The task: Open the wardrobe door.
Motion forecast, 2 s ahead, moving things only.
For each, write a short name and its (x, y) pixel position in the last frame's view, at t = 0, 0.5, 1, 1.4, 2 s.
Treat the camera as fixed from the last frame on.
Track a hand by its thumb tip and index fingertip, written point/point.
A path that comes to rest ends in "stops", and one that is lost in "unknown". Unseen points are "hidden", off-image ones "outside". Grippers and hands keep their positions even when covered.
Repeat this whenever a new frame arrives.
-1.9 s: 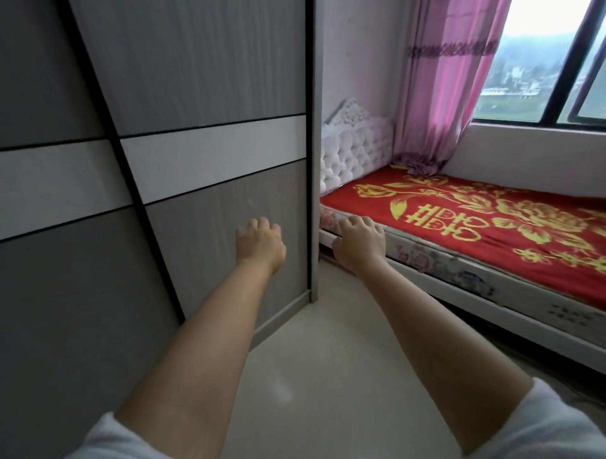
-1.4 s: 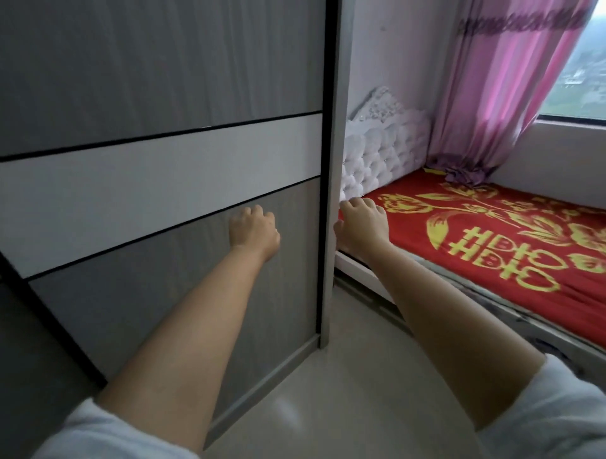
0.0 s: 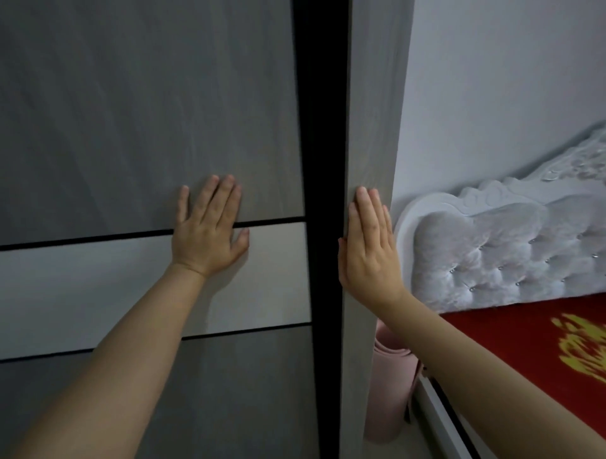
gray sliding wardrobe door with white stripe: (133, 284) (5, 304) outside outside outside
left hand: (243, 218)/(231, 177) (79, 275)/(48, 239) outside outside outside
right hand: (349, 233)/(355, 201) (157, 238)/(163, 204) outside/(5, 212) outside outside

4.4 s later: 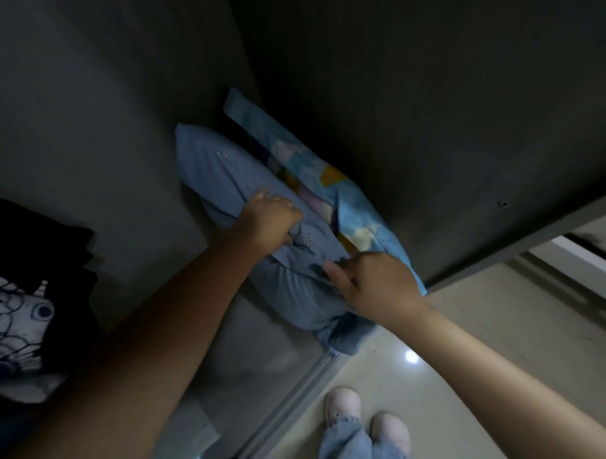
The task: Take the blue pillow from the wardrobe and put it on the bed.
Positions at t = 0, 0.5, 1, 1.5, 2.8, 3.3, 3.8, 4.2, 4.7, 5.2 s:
blue pillow: (279, 251) (275, 319) outside outside outside outside (593, 45) (600, 36) outside outside
left hand: (292, 231)/(295, 212) (269, 364)/(280, 344) outside outside outside outside (557, 47)/(543, 41) outside/(573, 8) outside outside
right hand: (318, 263)/(342, 281) (339, 336)/(345, 325) outside unknown

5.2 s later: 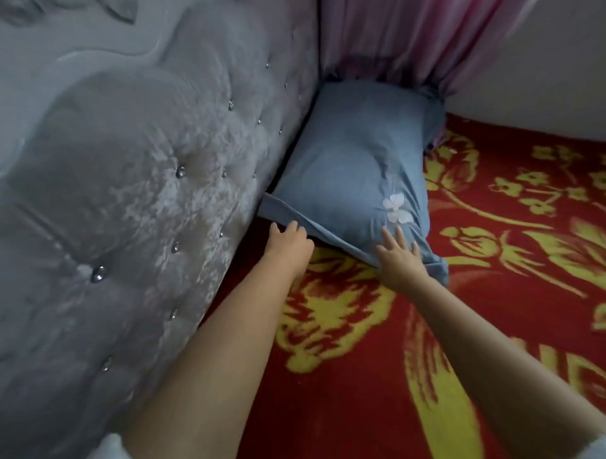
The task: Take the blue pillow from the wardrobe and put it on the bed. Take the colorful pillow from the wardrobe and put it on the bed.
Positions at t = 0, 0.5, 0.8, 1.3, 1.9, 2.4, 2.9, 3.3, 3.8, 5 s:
left hand: (298, 255)/(302, 239) (357, 274)/(341, 256) outside unknown
right hand: (379, 264)/(372, 249) (439, 284)/(433, 251) outside unknown

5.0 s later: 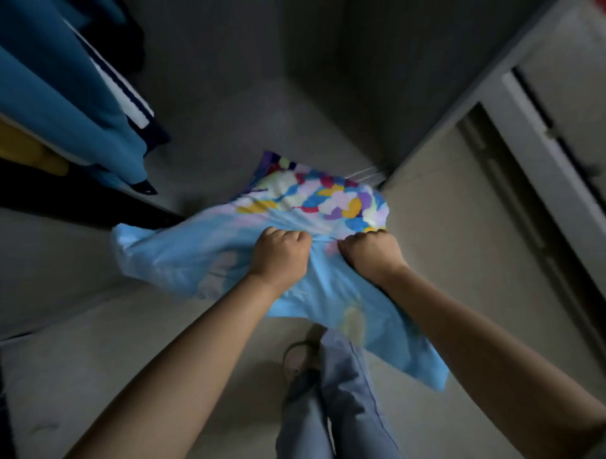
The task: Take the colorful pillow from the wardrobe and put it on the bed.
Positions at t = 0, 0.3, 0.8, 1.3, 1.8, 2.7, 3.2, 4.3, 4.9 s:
colorful patterned pillow: (294, 241) (430, 282) outside outside outside outside outside outside outside
left hand: (300, 251)/(291, 266) (483, 233)/(471, 226) unknown
right hand: (340, 244)/(349, 251) (509, 250)/(515, 253) unknown

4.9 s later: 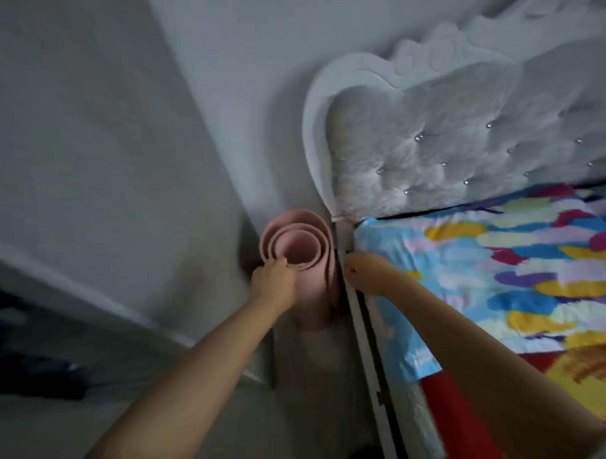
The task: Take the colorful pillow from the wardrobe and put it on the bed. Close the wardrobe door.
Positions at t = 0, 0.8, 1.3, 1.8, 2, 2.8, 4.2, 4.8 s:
left hand: (288, 277)/(290, 270) outside outside outside outside outside outside outside
right hand: (346, 267)/(345, 272) outside outside outside outside outside outside outside

